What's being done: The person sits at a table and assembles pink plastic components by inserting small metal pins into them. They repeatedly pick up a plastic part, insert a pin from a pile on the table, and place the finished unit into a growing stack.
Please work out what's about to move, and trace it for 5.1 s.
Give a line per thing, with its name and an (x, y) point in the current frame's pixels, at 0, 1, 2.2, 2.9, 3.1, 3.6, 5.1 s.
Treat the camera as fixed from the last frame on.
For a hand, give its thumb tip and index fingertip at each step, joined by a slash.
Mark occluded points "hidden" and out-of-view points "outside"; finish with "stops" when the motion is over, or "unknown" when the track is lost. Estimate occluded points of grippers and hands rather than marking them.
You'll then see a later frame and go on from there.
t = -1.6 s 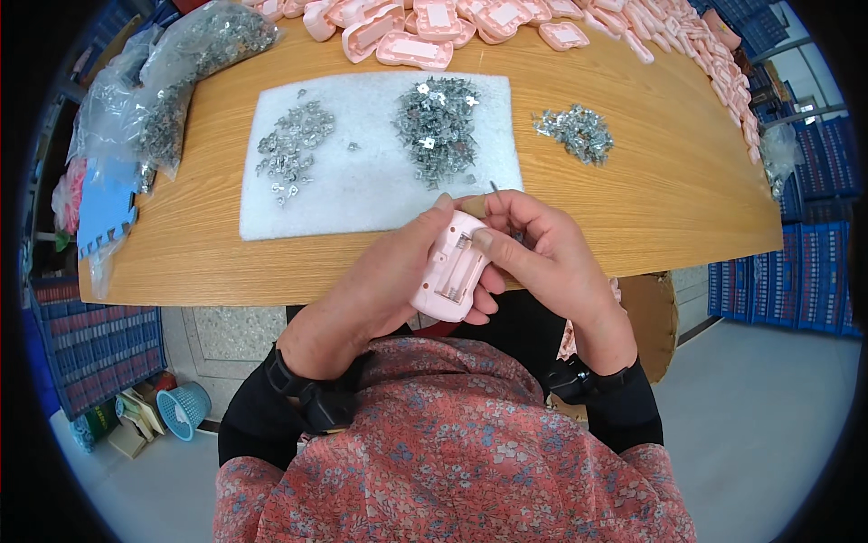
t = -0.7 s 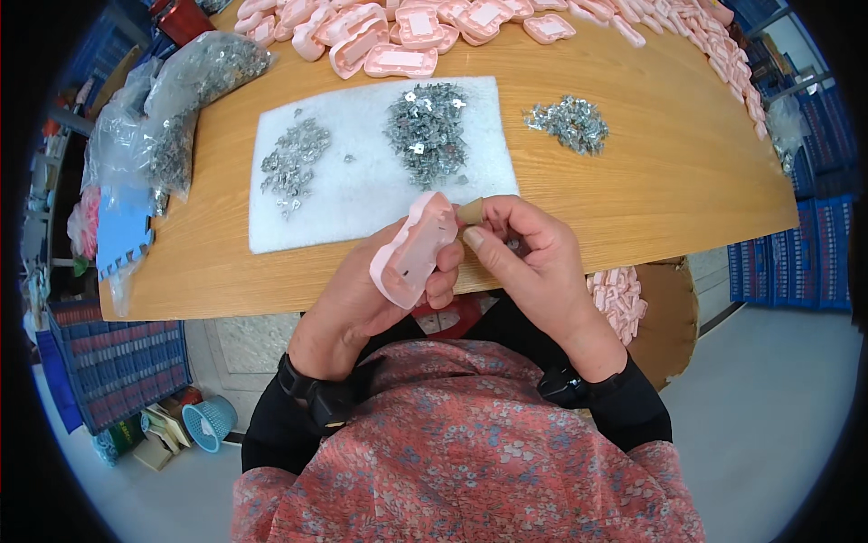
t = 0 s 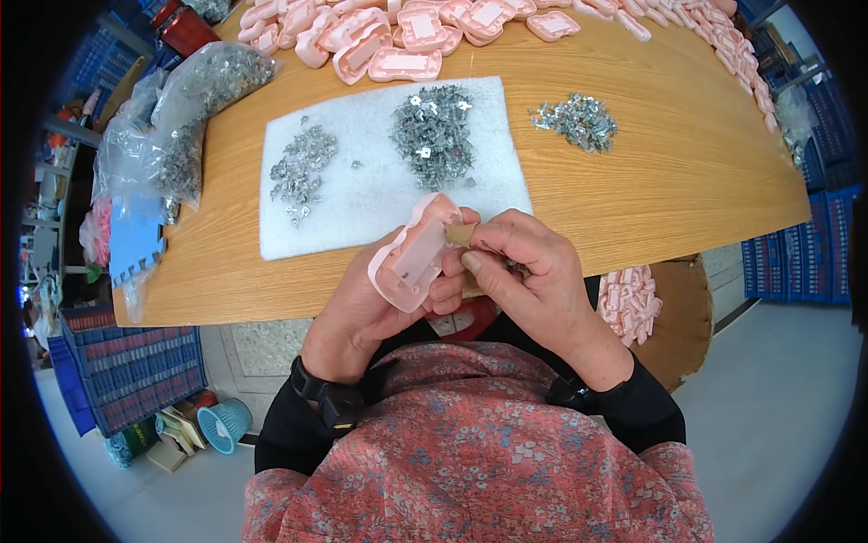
pink plastic shell: (415, 252) (421, 254) (312, 242) (364, 244) (370, 245) (380, 251) (370, 266)
small screwdriver: (505, 262) (537, 212) (361, 160) (381, 197) (394, 214) (421, 184) (460, 209)
left hand: (417, 211)/(469, 217) (426, 217)/(477, 227) (268, 215)/(306, 179) (321, 204)/(371, 184) (327, 205)/(378, 188) (339, 213)/(381, 188) (373, 229)/(422, 224)
right hand: (473, 258)/(463, 237) (487, 230)/(497, 204) (373, 157)/(371, 152) (379, 214)/(380, 199) (388, 222)/(389, 209) (394, 208)/(394, 202) (418, 241)/(415, 214)

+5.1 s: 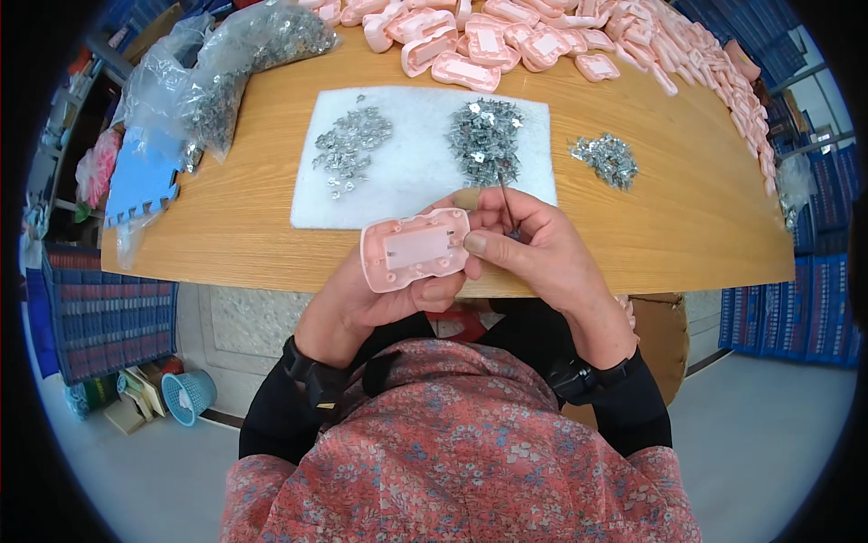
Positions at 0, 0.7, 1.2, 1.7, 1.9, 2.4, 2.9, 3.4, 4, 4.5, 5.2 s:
pink plastic shell: (415, 250) (651, 338) hidden hidden hidden hidden hidden hidden hidden hidden hidden
pink plastic shell: (486, 39) (486, 39) (499, 56) (516, 80) (524, 92) (501, 261) (421, 232) (458, 223) (475, 237) (481, 258) (485, 281)
small screwdriver: (510, 213) hidden hidden hidden hidden (572, 257) (536, 200) (555, 207) (557, 207) (543, 206) (513, 244)
small metal contact plate: hidden hidden hidden hidden hidden hidden (514, 192) (520, 206) (528, 226) (515, 222) (509, 246)
left hand: (426, 215)/(473, 220) (495, 177)/(508, 184) (479, 63)/(489, 51) (491, 28)/(479, 32) (490, 55)/(508, 69) (486, 276)/(500, 217) (430, 209)/(460, 187) (499, 208)/(500, 191) (504, 210)/(516, 205) (460, 183)/(521, 217) (484, 209)/(525, 262)
right hand: (469, 234)/(464, 210) (670, 341)/(668, 331) (640, 340)/(637, 334) (662, 315)/(656, 306) (633, 274)/(631, 259) (537, 270)/(526, 258) (525, 205)/(530, 191) (536, 218)/(541, 208) (540, 222)/(533, 227) (526, 216)/(518, 222) (513, 252)/(527, 245)

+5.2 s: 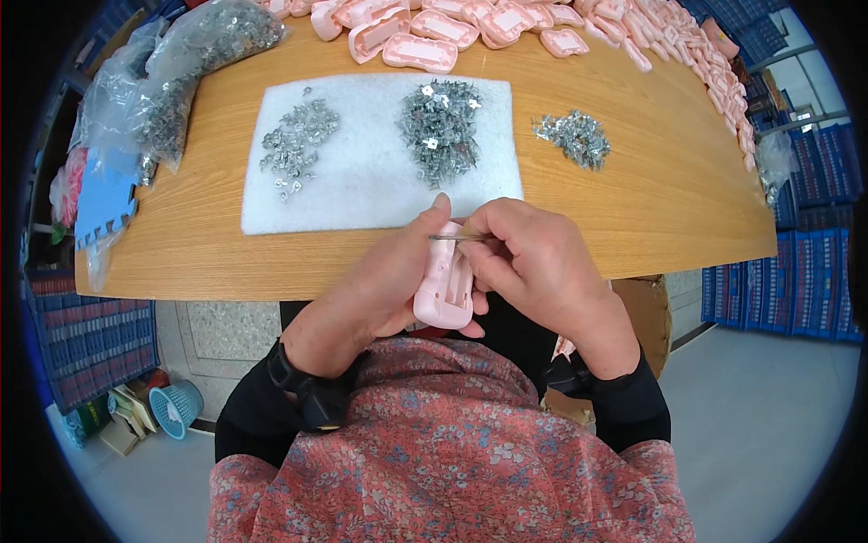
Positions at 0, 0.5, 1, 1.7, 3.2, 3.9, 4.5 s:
pink plastic shell: (446, 277) (450, 289) (455, 296) (453, 294) (422, 265) (469, 239) (454, 244)
small screwdriver: (472, 238) (505, 225) (492, 227) (506, 228) (512, 220) (579, 184) (613, 166)
small metal contact plate: (467, 240) (464, 258) (470, 265) (466, 268) hidden hidden hidden
left hand: (440, 200)/(489, 255) (447, 203)/(502, 260) (451, 210)/(504, 279) (457, 212)/(508, 279) (429, 235)/(471, 246) (481, 221)/(496, 198) (469, 229)/(490, 215)
right hand: (472, 246)/(487, 237) (474, 253)/(471, 245) (474, 251)/(473, 249) (479, 251)/(474, 248) (473, 247)/(475, 237) (547, 216)/(546, 200) (604, 167)/(607, 159)

